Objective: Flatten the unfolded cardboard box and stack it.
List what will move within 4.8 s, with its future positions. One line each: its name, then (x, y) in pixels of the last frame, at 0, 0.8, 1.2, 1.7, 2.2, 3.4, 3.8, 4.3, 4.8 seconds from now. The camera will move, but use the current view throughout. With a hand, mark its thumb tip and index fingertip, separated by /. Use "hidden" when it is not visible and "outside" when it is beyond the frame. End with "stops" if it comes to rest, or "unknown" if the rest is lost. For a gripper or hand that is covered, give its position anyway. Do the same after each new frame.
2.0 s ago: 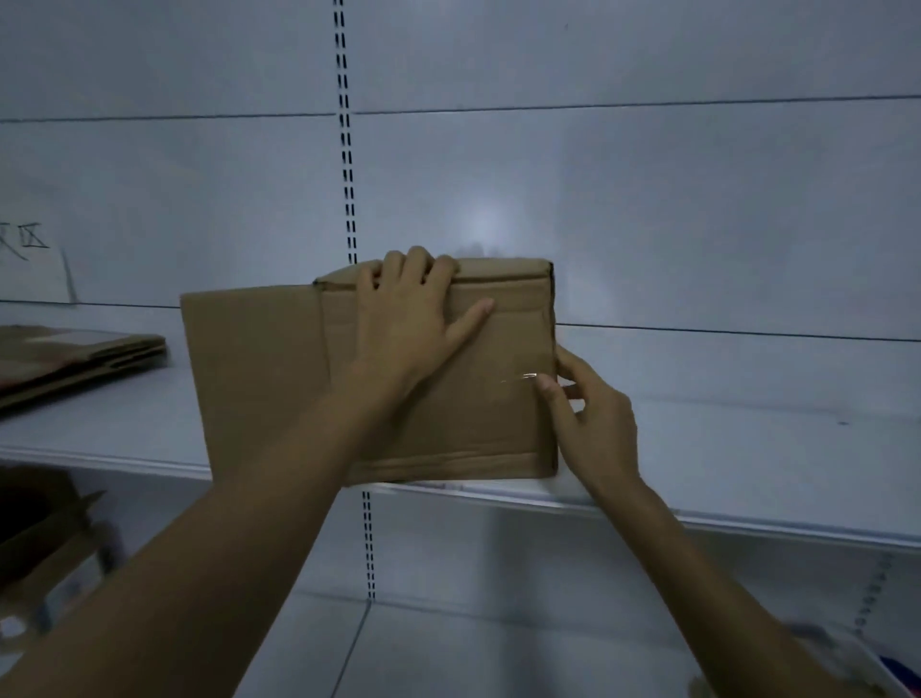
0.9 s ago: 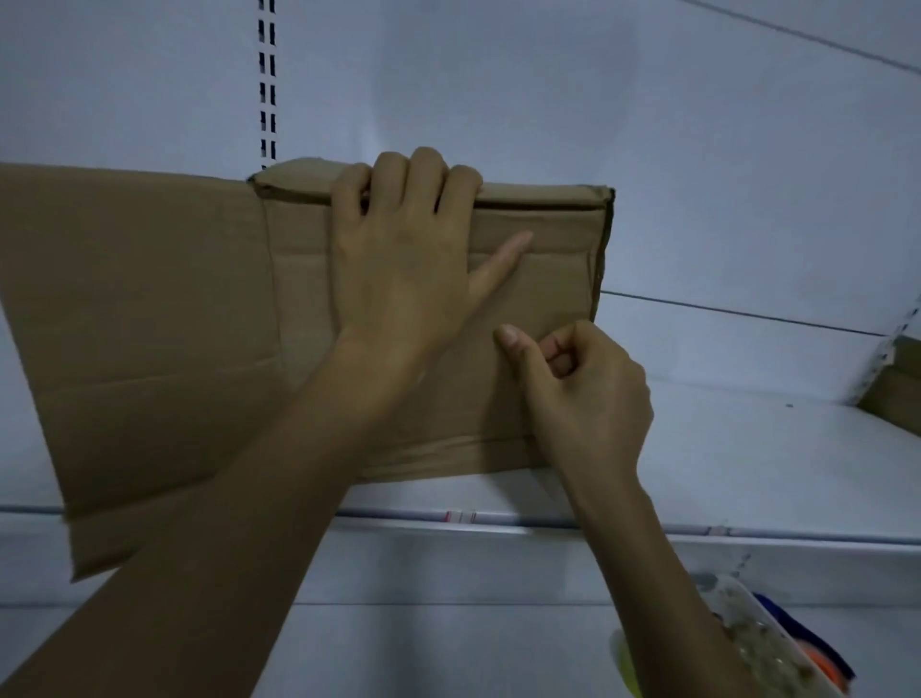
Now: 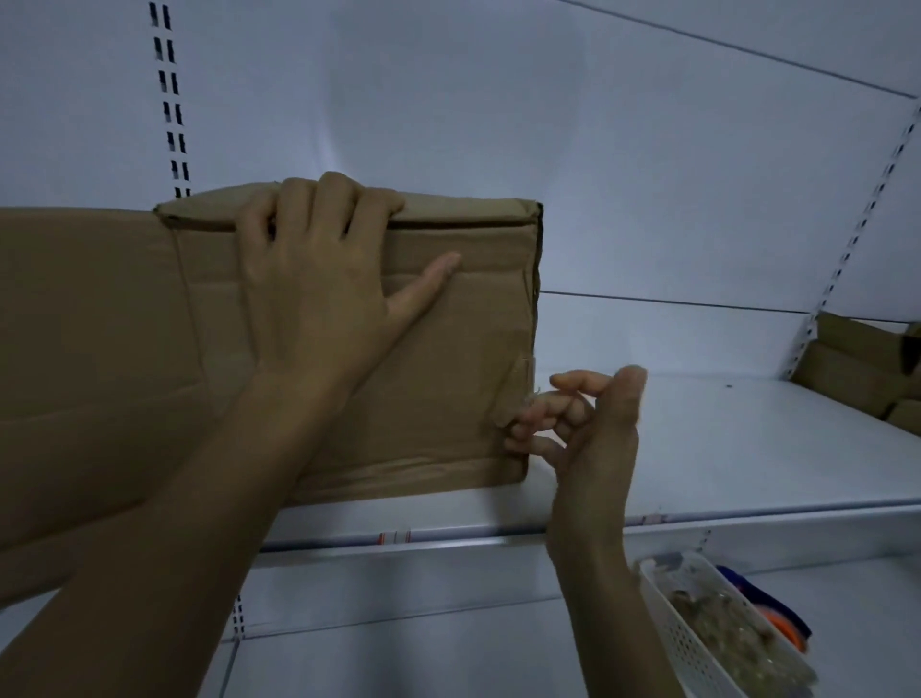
large brown cardboard box: (331, 353) (299, 345) (241, 327) (57, 323) (10, 350) (217, 317) stops
long strip of clear tape: (521, 400) (392, 407) (23, 470) (367, 353) (208, 363) (609, 447) (764, 578) (793, 643) (743, 651)
left hand: (442, 239)/(372, 201) (320, 198)/(225, 87) outside unknown
right hand: (602, 360)/(552, 386) (408, 458)/(421, 516) outside (428, 361)/(380, 342) (204, 361)/(155, 365) (640, 458)/(643, 440) (827, 592)/(768, 563) (819, 651)/(812, 636) (746, 645)/(741, 635)

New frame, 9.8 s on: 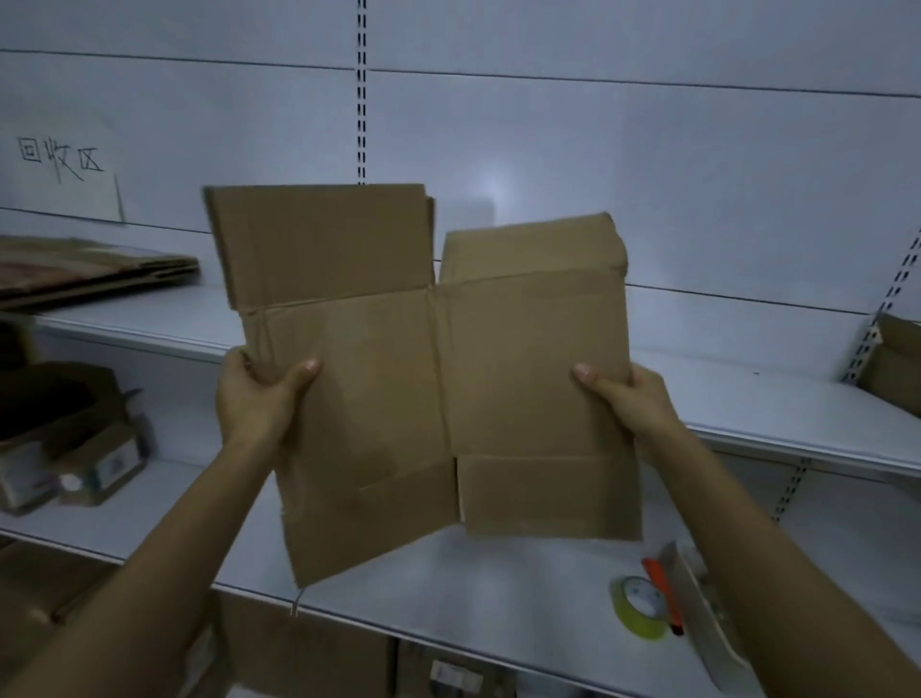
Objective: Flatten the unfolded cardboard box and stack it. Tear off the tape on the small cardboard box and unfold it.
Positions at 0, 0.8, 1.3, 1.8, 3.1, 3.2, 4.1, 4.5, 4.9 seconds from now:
large brown cardboard box: (439, 381) (195, 353) outside outside outside outside hidden hidden hidden
small cardboard box with white labels: (98, 463) (98, 463) (98, 463) (98, 463) (98, 463) (98, 463) (93, 469) outside outside
left hand: (320, 355)/(276, 353) outside outside outside outside outside outside outside outside
right hand: (571, 371)/(582, 372) (357, 297)/(382, 267) (107, 186)/(142, 183) (66, 250)/(118, 251) outside outside (42, 491)/(53, 485) outside outside

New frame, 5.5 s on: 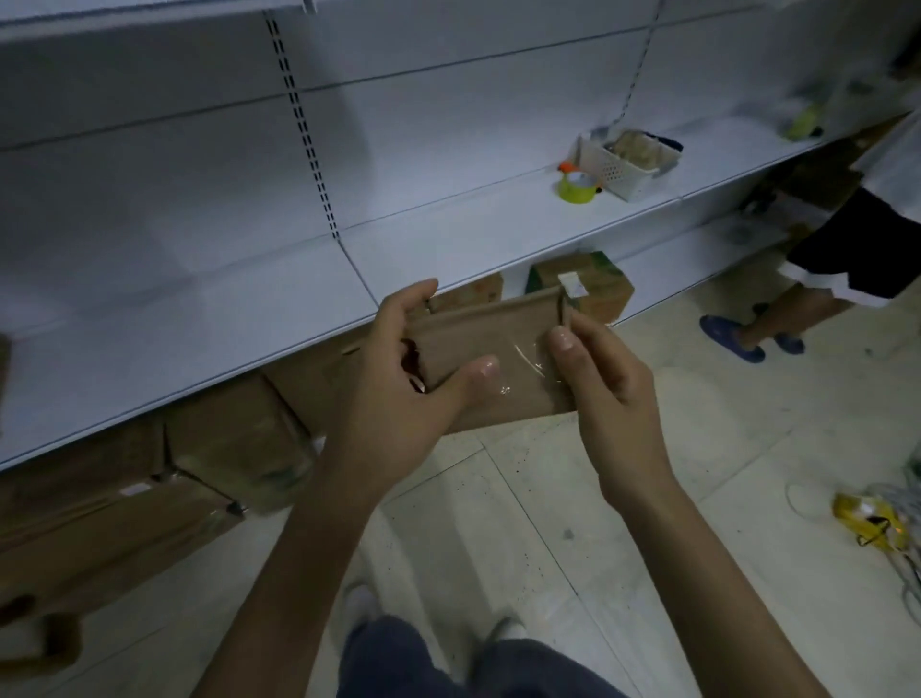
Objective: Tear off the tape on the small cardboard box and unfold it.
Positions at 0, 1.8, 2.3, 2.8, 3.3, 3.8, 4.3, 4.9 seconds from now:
small cardboard box with white labels: (486, 360) (516, 131) (540, 150) (521, 171) (544, 166) (531, 158) (518, 167) (556, 147)
short strip of clear tape: (530, 363) (530, 363) (530, 363) (527, 231) (527, 188) (548, 133) (527, 144) (554, 130)
left hand: (493, 364)/(447, 279) (564, 89)/(555, 93) (581, 85)/(571, 90) (577, 96)/(544, 119) (555, 108)/(580, 96) (559, 94)/(563, 101) (538, 103)/(545, 118) (617, 104)/(577, 77)
right hand: (554, 325)/(545, 294) (590, 46)/(583, 25) (593, 80)/(570, 53) (595, 78)/(589, 86) (602, 77)/(598, 86) (604, 52)/(611, 46) (601, 69)/(599, 59) (608, 63)/(610, 50)

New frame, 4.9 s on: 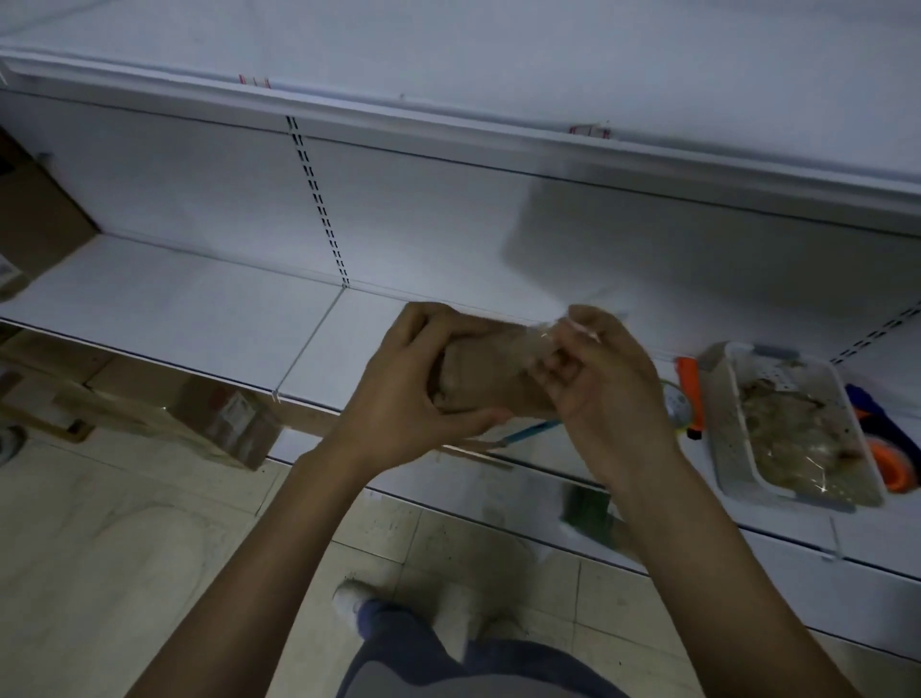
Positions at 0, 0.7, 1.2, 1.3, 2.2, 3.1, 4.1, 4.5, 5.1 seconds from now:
small cardboard box with white labels: (489, 377) (535, 366) (522, 351) (522, 358) (656, 420) (732, 490) (822, 213) hidden outside
short strip of clear tape: (544, 343) (623, 345) (711, 329) (684, 340) (821, 436) (832, 440) hidden hidden hidden
left hand: (507, 414)/(488, 318) (535, 429)/(493, 347) (529, 369)/(471, 279) (527, 373)/(468, 289) (668, 402)/(603, 349) (740, 467)/(638, 434) unknown
right hand: (551, 330)/(569, 312) (623, 352)/(613, 391) (727, 345)/(694, 327) (679, 359)/(667, 338) (805, 432)/(827, 433) (802, 463)/(812, 452) outside/(696, 161) unknown

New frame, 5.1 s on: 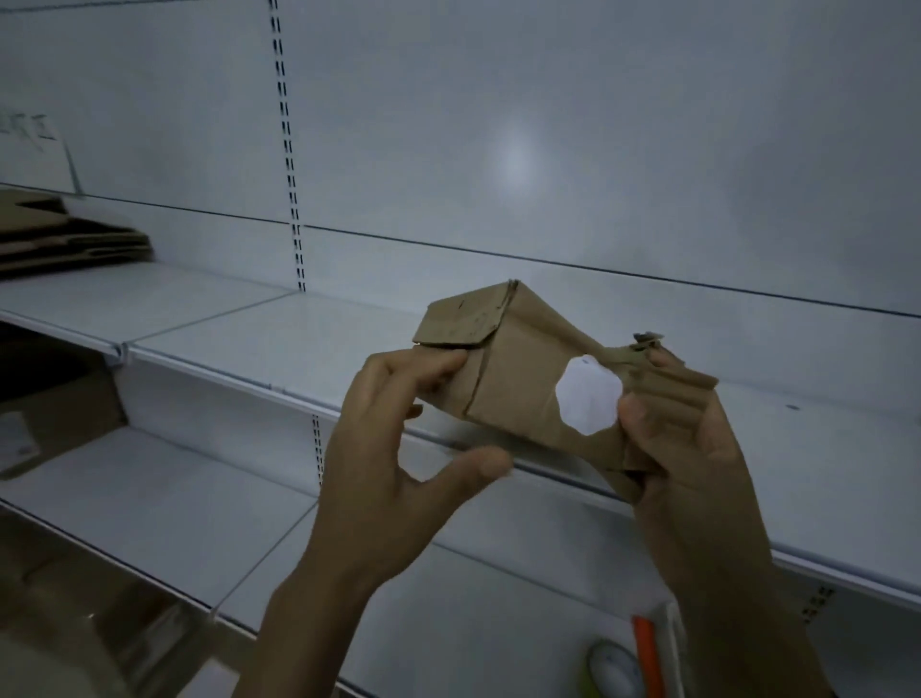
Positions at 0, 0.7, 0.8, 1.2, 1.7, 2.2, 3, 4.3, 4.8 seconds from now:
small cardboard box with white labels: (554, 381) (463, 417) (453, 419) (415, 449) (377, 450) (286, 578) outside outside outside
left hand: (504, 429)/(469, 357) (400, 446)/(428, 438) (377, 460)/(388, 414) (310, 496)/(332, 469) (337, 553)/(304, 523) (105, 582)/(208, 538) outside outside outside
right hand: (631, 407)/(623, 359) (519, 448)/(552, 376) (508, 450)/(539, 390) (464, 447)/(484, 462) (437, 472)/(454, 491) (377, 629)/(367, 600) (65, 684)/(75, 624) outside outside

